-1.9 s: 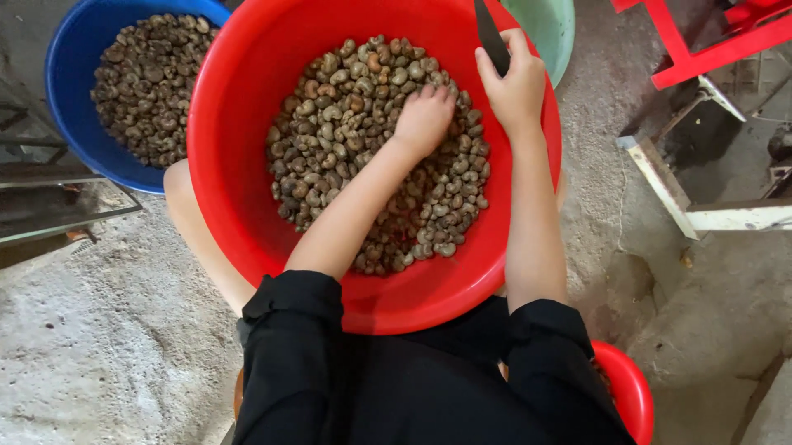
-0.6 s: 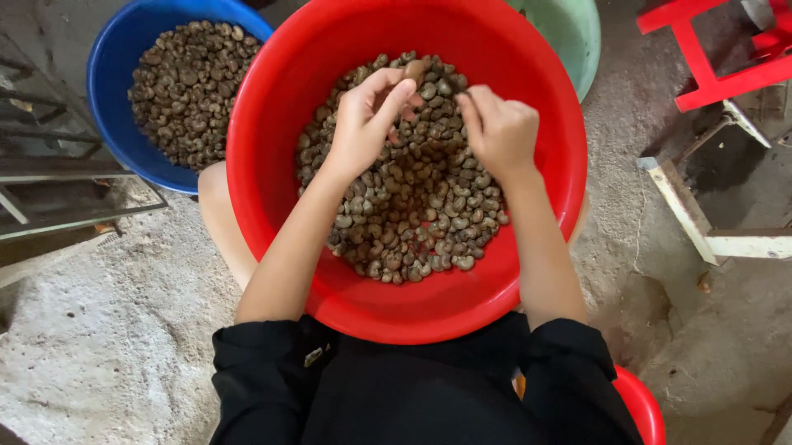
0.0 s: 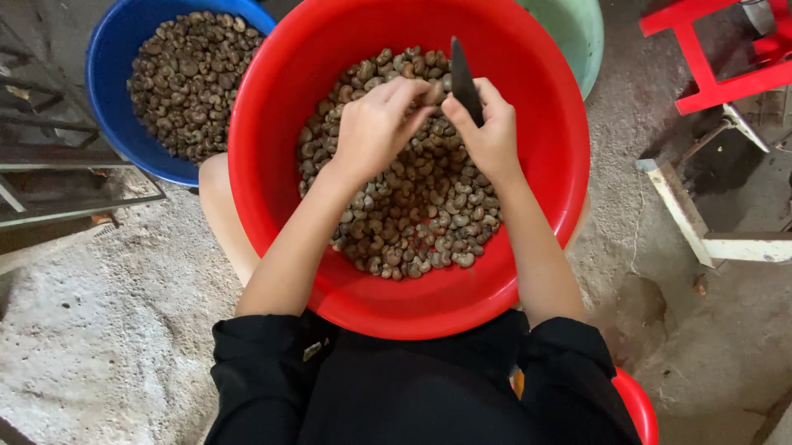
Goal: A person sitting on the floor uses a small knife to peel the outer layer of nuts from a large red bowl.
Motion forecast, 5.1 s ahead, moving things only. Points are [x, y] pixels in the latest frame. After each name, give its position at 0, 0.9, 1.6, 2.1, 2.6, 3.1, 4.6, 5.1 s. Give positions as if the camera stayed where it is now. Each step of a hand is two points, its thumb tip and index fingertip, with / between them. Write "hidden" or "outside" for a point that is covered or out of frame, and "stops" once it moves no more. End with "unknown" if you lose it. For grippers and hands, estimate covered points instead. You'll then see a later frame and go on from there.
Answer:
small dark knife: [464, 87] [450, 87] [465, 79] [447, 97] [450, 95] [641, 46] [468, 81] [452, 88]
cashew nut: [436, 93] [415, 74] [439, 93] [424, 94] [441, 112] hidden hidden hidden
left hand: [428, 108]/[428, 87] [414, 89]/[412, 62] [436, 112]/[439, 95] [426, 102]/[421, 91] [436, 125]/[427, 110] [335, 183]/[328, 161] [434, 109]/[442, 93] [419, 101]/[423, 96]
right hand: [447, 103]/[453, 96] [457, 93]/[464, 101] [461, 100]/[453, 101] [457, 106]/[461, 107] [431, 117]/[441, 105] [613, 32]/[622, 45] [445, 94]/[445, 96] [453, 96]/[460, 104]

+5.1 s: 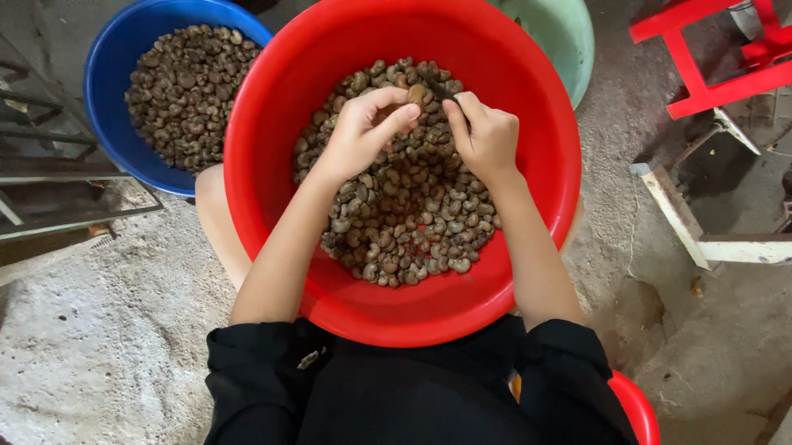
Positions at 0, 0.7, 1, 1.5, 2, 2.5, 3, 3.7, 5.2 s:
small dark knife: [445, 95] [451, 108] [467, 90] [440, 103] [444, 101] [437, 104] [448, 116] [602, 64] [579, 58]
cashew nut: [416, 95] [429, 112] [437, 109] [410, 88] [426, 120] [412, 103] [429, 116] hidden hidden
left hand: [413, 108]/[417, 103] [420, 124]/[421, 110] [426, 116]/[428, 96] [411, 103]/[408, 85] [422, 130]/[426, 114] [409, 109]/[405, 103] [424, 129]/[423, 113] [474, 272]/[484, 255] [391, 119]/[392, 107]
right hand: [447, 102]/[454, 111] [426, 116]/[440, 110] [447, 107]/[441, 101] [442, 111]/[446, 117] [438, 121]/[435, 126] [443, 115]/[449, 114] [426, 127]/[442, 120] [583, 45]/[604, 31] [562, 57]/[574, 45]

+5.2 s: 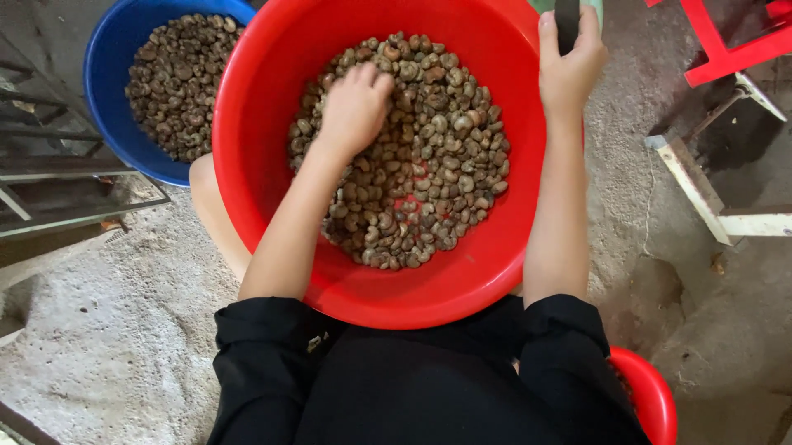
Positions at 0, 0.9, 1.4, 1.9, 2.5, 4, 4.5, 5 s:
small dark knife: [567, 17] [493, 43] [442, 69] [435, 79] [439, 63] [447, 66] [467, 81] [467, 70]
cashew nut: hidden hidden [415, 74] [391, 57] [396, 55] [413, 67] [428, 90] [416, 62]
left hand: [378, 95]/[378, 82] [432, 98]/[432, 88] [417, 91]/[408, 62] [388, 71]/[381, 37] [397, 69]/[397, 54] [406, 87]/[417, 65] [425, 97]/[422, 98] [415, 76]/[423, 92]
right hand: [549, 17]/[561, 3] [477, 55]/[488, 50] [437, 81]/[441, 72] [438, 81]/[447, 77] [452, 71]/[461, 76] [451, 75]/[459, 86] [439, 97]/[440, 81] [466, 80]/[453, 87]

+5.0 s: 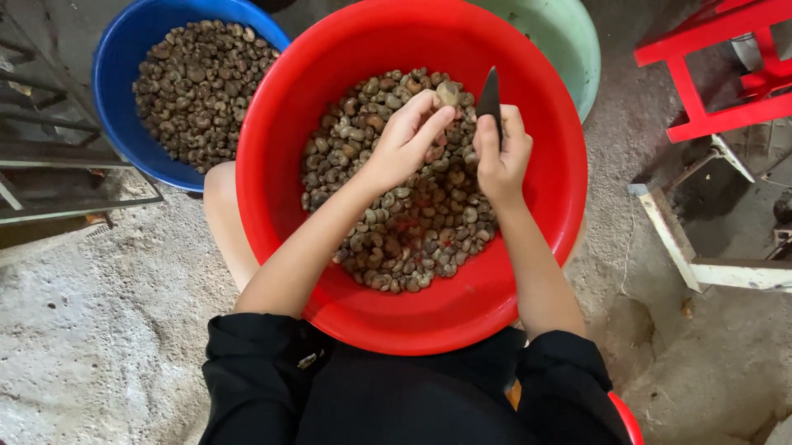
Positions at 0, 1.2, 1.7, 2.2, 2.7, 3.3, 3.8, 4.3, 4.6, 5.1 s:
small dark knife: [490, 106] [463, 100] [462, 99] [466, 111] [471, 115] [593, 58] [451, 104] [452, 107] [461, 96] [462, 94]
cashew nut: hidden hidden [438, 91] [442, 103] [452, 120] hidden hidden hidden hidden hidden
left hand: [445, 108]/[449, 123] [425, 133]/[430, 123] [441, 99]/[442, 88] [444, 118]/[437, 116] [446, 134]/[443, 118] [367, 110]/[367, 110] [429, 106]/[432, 89] [436, 114]/[433, 104] [435, 112]/[436, 100] [438, 118]/[438, 107]
right hand: [489, 115]/[475, 120] [454, 114]/[457, 103] [457, 109]/[456, 111] [471, 120]/[472, 116] [446, 132]/[459, 114] [572, 55]/[591, 47] [451, 115]/[453, 107] [463, 113]/[465, 110] [473, 104]/[477, 107] [473, 103]/[477, 105]

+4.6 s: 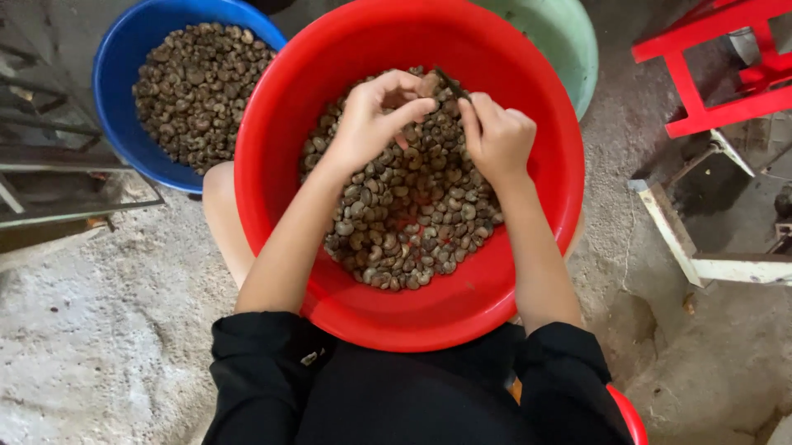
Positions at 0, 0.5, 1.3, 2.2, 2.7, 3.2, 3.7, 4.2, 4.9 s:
small dark knife: [455, 90] [456, 89] [475, 92] [470, 88] [454, 95] [463, 108] [579, 55] [484, 89] [472, 97]
cashew nut: [427, 85] [432, 89] [446, 101] [446, 108] [436, 94] [436, 125] hidden hidden hidden
left hand: [429, 107]/[431, 94] [432, 112]/[433, 101] [440, 115]/[441, 96] [449, 119]/[449, 95] [438, 104]/[438, 98] [447, 124]/[440, 120] [404, 150]/[373, 105] [450, 158]/[437, 158] [439, 104]/[432, 98]
right hand: [468, 99]/[472, 101] [467, 97]/[472, 99] [455, 109]/[448, 95] [456, 100]/[451, 113] [459, 105]/[455, 126] [437, 129]/[451, 122] [555, 59]/[585, 51] [466, 93]/[479, 105] [459, 102]/[463, 99]

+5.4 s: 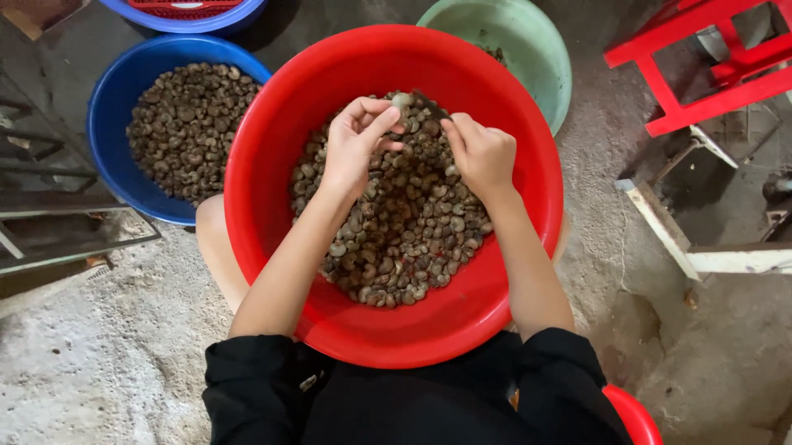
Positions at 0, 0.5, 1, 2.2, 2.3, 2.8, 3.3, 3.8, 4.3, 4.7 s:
small dark knife: [437, 111] [439, 110] [450, 118] [458, 111] [449, 114] [456, 113] [448, 116] [439, 125] [513, 83] [621, 57]
cashew nut: [401, 104] [409, 111] [433, 133] [417, 128] [425, 142] [444, 149] [433, 133] [420, 124] hidden hidden
left hand: [394, 111]/[393, 109] [404, 120]/[398, 113] [424, 145]/[425, 140] [408, 134]/[410, 119] [417, 146]/[420, 129] [445, 160]/[444, 125] [431, 148]/[430, 120] [415, 131]/[422, 128] [421, 132]/[423, 138] [386, 165]/[376, 130]
right hand: [447, 120]/[453, 121] [449, 121]/[456, 122] [435, 129]/[432, 140] [458, 118]/[462, 144] [440, 126]/[443, 147] [460, 130]/[449, 154] [451, 128]/[432, 148] [442, 132]/[458, 148] [494, 93]/[491, 91] [598, 58]/[598, 65]

